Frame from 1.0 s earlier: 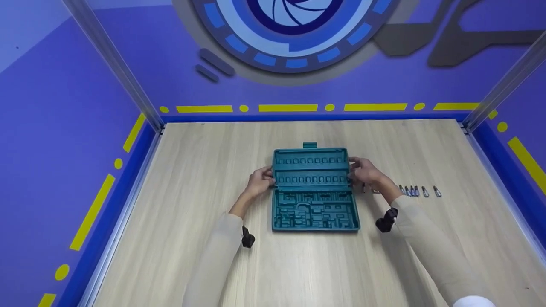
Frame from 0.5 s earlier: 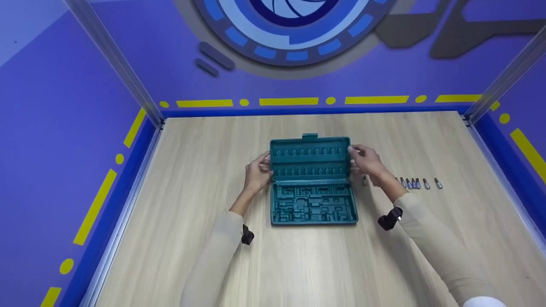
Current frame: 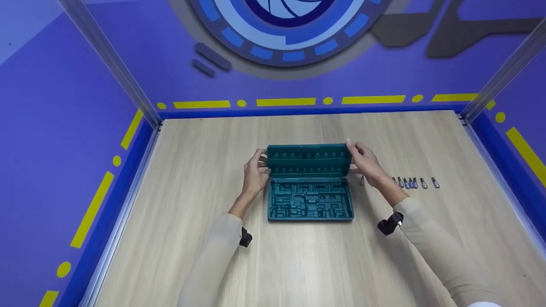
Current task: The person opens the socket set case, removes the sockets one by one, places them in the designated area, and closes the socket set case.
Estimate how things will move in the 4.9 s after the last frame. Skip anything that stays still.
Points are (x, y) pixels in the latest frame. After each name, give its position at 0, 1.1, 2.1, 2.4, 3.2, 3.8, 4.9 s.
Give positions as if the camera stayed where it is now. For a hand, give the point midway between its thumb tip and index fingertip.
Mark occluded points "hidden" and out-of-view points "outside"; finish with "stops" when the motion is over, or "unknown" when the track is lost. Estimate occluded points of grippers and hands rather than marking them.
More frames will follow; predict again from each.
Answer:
teal socket set case: (310, 182) (311, 196) (313, 197) (313, 194) stops
left hand: (273, 164) (272, 184) (280, 205) (282, 204) (285, 199) stops
right hand: (349, 148) (353, 182) (350, 203) (348, 203) (347, 200) (323, 200) (320, 198)

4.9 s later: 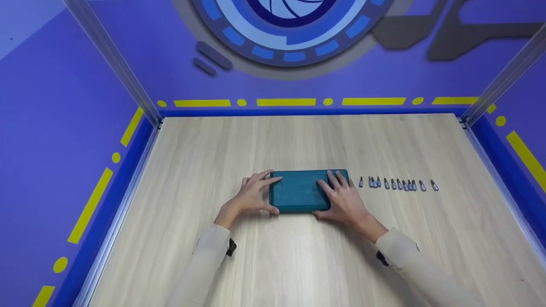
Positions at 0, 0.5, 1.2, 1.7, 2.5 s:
left hand: (283, 197) (283, 198) (282, 189) (275, 193) (259, 188)
right hand: (318, 199) (330, 202) (338, 193) (347, 192) (384, 185)

